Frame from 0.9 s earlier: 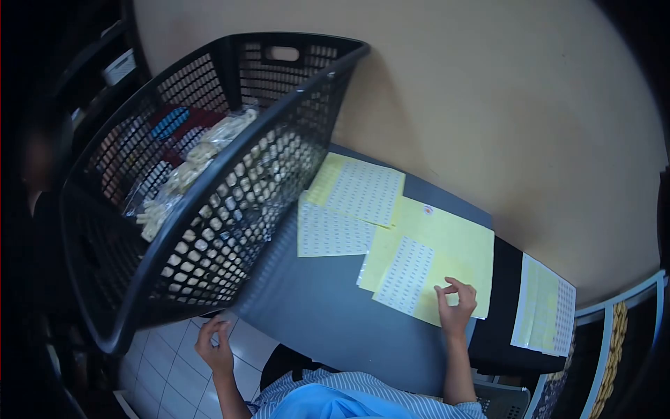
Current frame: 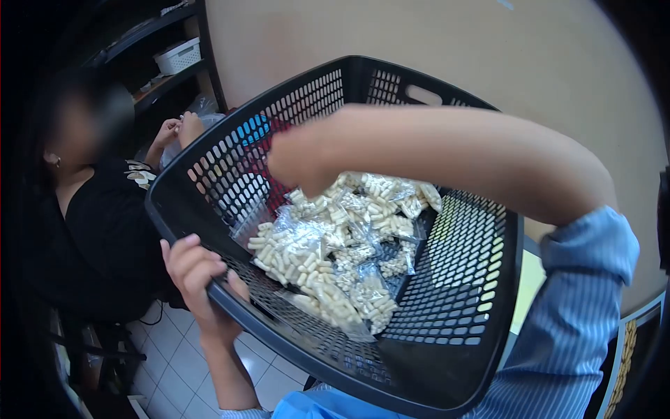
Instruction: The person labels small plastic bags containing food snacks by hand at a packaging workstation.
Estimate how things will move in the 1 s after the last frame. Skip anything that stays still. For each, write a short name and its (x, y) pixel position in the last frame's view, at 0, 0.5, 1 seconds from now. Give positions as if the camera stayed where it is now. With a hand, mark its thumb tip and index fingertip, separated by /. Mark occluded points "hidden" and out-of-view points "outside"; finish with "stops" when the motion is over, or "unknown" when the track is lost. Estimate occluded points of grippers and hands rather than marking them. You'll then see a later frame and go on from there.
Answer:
black perforated plastic basket: (345, 241) (328, 214) (328, 210)
right hand: (316, 190)/(306, 179) (304, 254)/(292, 213) (285, 258)/(265, 233)

